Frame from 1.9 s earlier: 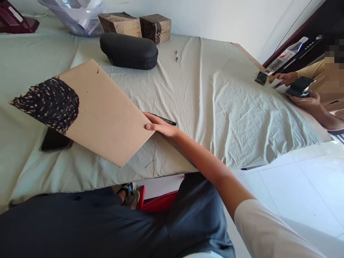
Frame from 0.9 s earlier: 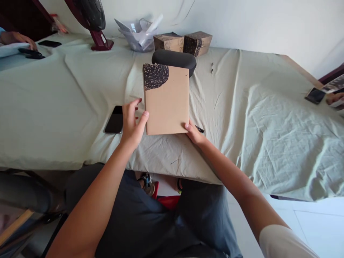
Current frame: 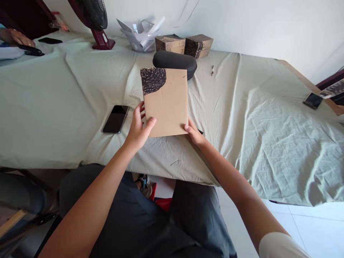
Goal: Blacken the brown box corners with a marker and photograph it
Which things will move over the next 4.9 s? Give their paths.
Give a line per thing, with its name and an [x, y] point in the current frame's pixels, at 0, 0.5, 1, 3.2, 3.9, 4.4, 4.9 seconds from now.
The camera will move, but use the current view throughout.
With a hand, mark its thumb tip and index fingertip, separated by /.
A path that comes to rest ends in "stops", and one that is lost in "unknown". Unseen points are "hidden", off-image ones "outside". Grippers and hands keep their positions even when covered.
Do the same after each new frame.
brown cardboard box with a blackened corner: [166, 102] [169, 101] [169, 109] [164, 110] [163, 109] [163, 110] [160, 109]
right hand: [184, 125]/[176, 110] [195, 120]/[178, 114] [193, 123]/[180, 114] [175, 140]/[183, 108] stops

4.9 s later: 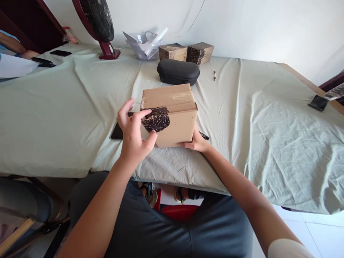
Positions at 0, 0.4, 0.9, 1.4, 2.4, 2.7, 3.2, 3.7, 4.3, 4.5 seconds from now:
brown cardboard box with a blackened corner: [169, 116] [164, 122] [163, 123] [164, 123] [154, 121] [143, 117] [141, 116] [139, 117] [142, 117] [135, 114]
black marker pen: [204, 135] [204, 135] [194, 123] [198, 125] [215, 68] [182, 102] [184, 102] [181, 105] [191, 95] [213, 86]
left hand: [156, 131]/[150, 110] [156, 127]/[137, 99] [154, 123]/[137, 100] [154, 124]/[137, 101] [164, 129]/[132, 95] [162, 133]/[143, 101] [163, 133]/[145, 102] [165, 133]/[144, 102] [165, 133]/[143, 101] [157, 131]/[134, 98]

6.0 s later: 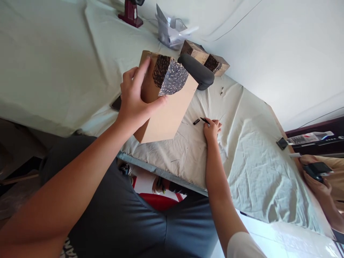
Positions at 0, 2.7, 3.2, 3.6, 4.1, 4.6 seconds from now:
brown cardboard box with a blackened corner: [165, 98] [178, 104] stops
right hand: [206, 124]/[204, 119] [191, 126]/[184, 113] [192, 125]/[184, 111] stops

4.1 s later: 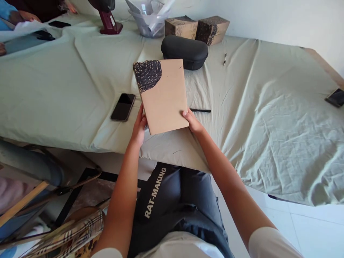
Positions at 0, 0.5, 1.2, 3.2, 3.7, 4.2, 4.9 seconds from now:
brown cardboard box with a blackened corner: [163, 95] [165, 95] [166, 101] [166, 95] [177, 88] [195, 89] [193, 82]
black smartphone: [123, 107] [123, 107] [112, 96] [139, 100] [135, 106] stops
left hand: [146, 117]/[146, 105] [140, 111]/[130, 104] [129, 98]/[102, 85] [146, 107]/[143, 94] [154, 88]/[163, 92] [171, 93]/[175, 88] [175, 99]/[176, 77]
right hand: [182, 111]/[174, 102] [183, 111]/[175, 103] [183, 114]/[176, 101] [183, 110]/[179, 96] [205, 101]/[200, 89] [214, 99]/[206, 89] [213, 100]/[201, 98]

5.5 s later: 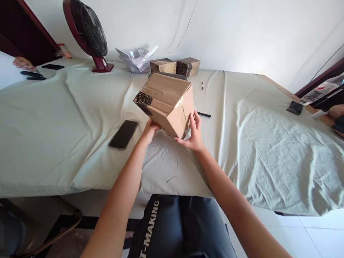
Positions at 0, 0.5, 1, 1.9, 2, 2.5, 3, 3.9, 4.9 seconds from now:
brown cardboard box with a blackened corner: [167, 103] [188, 106] [172, 107] [177, 119] [178, 121] [177, 121] [173, 115] [177, 122] [182, 129]
black marker pen: [204, 115] [204, 115] [204, 115] [204, 115] [204, 115] [204, 115] [204, 115] [207, 130] [200, 117]
left hand: [159, 127]/[158, 121] [165, 132]/[161, 110] [159, 121]/[159, 109] [166, 121]/[153, 95] [170, 115]/[160, 97] [169, 112]/[160, 99] [154, 111]/[160, 106] [159, 116]/[162, 108] [169, 123]/[164, 106]
right hand: [174, 140]/[191, 114] [189, 130]/[189, 116] [194, 121]/[196, 114] [188, 135]/[185, 121] [188, 135]/[185, 121] [190, 133]/[187, 119] [196, 125]/[193, 124] [202, 129]/[201, 128] [187, 106]/[183, 107]

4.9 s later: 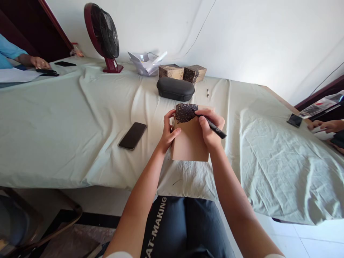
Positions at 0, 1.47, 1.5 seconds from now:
brown cardboard box with a blackened corner: [191, 134] [182, 126] [182, 126]
black marker pen: [211, 125] [211, 139] [211, 139]
left hand: [180, 128]/[175, 111] [166, 121]/[164, 111] [166, 121]/[164, 111]
right hand: [199, 115]/[195, 115] [217, 144]/[213, 139] [217, 144]/[213, 139]

